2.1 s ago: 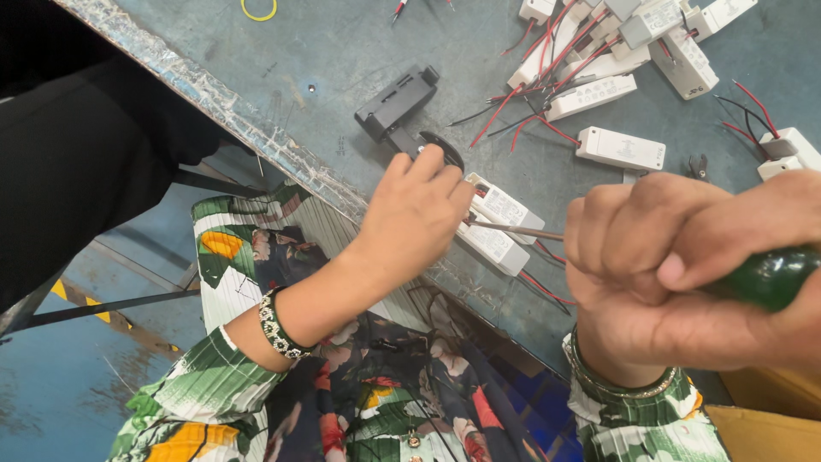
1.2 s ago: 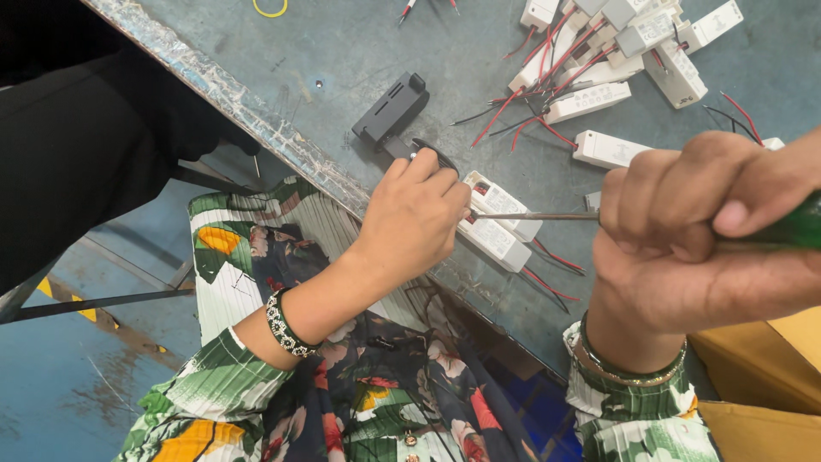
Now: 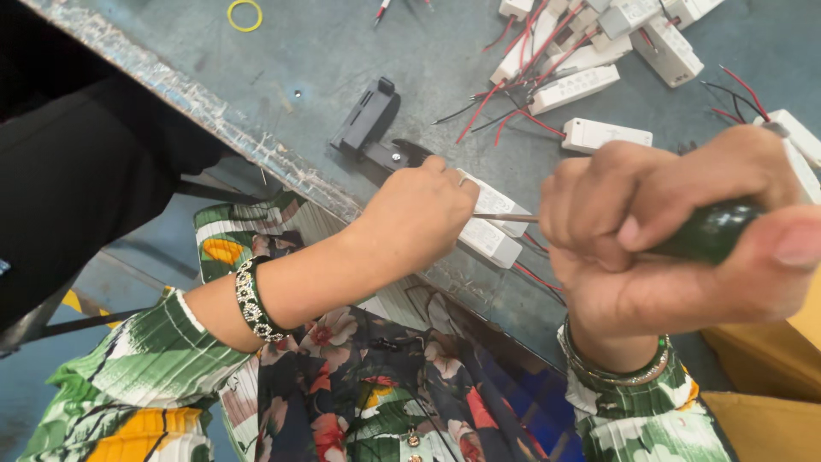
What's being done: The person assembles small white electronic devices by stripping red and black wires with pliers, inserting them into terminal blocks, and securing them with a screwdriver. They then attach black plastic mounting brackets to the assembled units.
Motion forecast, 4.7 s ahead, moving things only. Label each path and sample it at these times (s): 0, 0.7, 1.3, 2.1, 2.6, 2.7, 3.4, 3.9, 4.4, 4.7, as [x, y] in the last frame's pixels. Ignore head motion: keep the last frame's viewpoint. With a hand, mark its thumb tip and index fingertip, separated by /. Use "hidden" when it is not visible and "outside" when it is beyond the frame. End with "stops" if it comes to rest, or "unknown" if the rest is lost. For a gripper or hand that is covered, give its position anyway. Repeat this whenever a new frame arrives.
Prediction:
green-handled screwdriver: [693, 234] [702, 220] [715, 225] [679, 227] [619, 231] [628, 249] [536, 238] [594, 261] stops
white driver module with white cable: [488, 240] [502, 234] [502, 232] [478, 219] [478, 219] [478, 219] [478, 219] [478, 219] [478, 219] [466, 206]
small grey terminal cover: hidden hidden hidden hidden hidden hidden hidden hidden [592, 147] [498, 213]
left hand: [446, 215]/[452, 202] [453, 214]/[453, 206] [464, 205]/[480, 181] [451, 188]/[465, 173] [443, 187]/[448, 177] [440, 187]/[440, 180] [422, 194]/[430, 179] [445, 231]/[457, 176] [460, 212]/[458, 170] [464, 235]/[469, 187]
right hand: outside/[647, 223] outside/[646, 217] [803, 233]/[639, 233] [766, 266]/[765, 274] [485, 234]/[516, 190] [492, 249]/[525, 211] [498, 252]/[532, 223] [589, 191]/[606, 170] [588, 168]/[600, 154] [520, 218]/[510, 215]

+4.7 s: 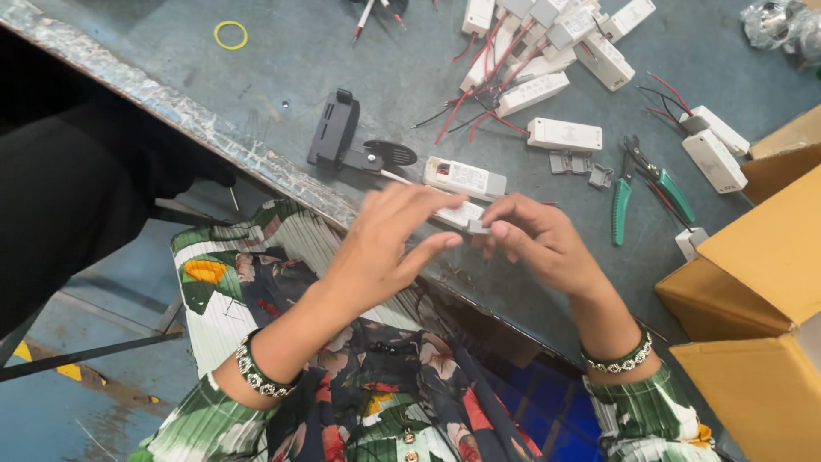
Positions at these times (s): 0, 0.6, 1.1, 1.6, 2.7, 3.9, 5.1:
black plastic mounting bracket: [341, 137] [341, 137] [355, 142] [359, 144] [361, 140] [375, 145] [376, 139]
white driver module with white cable: [459, 214] [446, 213] [443, 212] [439, 212] [442, 214] [455, 207] [448, 209]
small grey terminal cover: [478, 225] [451, 211] [446, 207] [443, 212] [447, 207] [447, 218] [446, 208]
left hand: [453, 245]/[454, 201] [436, 228]/[431, 203] [405, 214]/[409, 201] [409, 215]/[414, 202] [415, 208]/[412, 198] [433, 232]/[432, 207] [375, 177]/[381, 163]
right hand: [499, 228]/[489, 227] [459, 234]/[457, 193] [453, 223]/[444, 188] [448, 228]/[442, 195] [434, 221]/[448, 193] [427, 234]/[449, 208] [427, 222]/[442, 201]

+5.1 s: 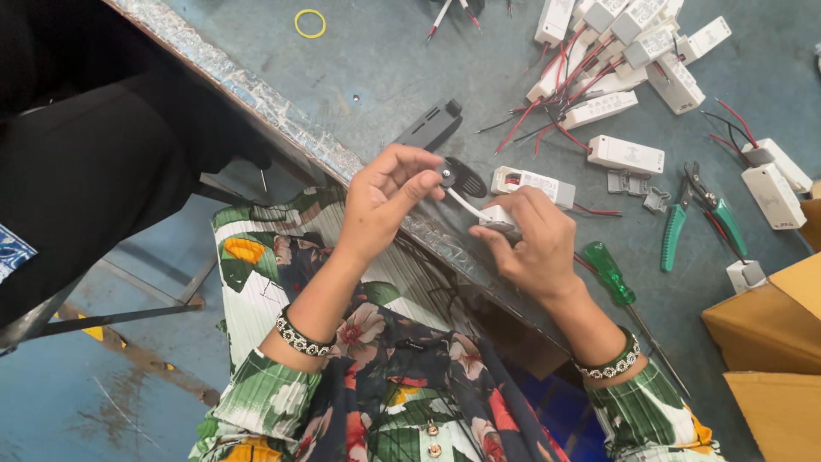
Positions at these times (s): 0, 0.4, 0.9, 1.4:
black plastic mounting bracket: [434, 139] [440, 172] [381, 356] hidden
white driver module with white cable: [505, 221] [490, 238] [439, 329] hidden
small grey terminal cover: [495, 217] [483, 236] [429, 326] hidden
left hand: [429, 177]/[435, 163] [382, 170]/[394, 158] [359, 293]/[379, 285] [359, 252]/[374, 244]
right hand: [473, 228]/[492, 210] [460, 253]/[478, 229] [423, 336]/[420, 321] [459, 313]/[468, 299]

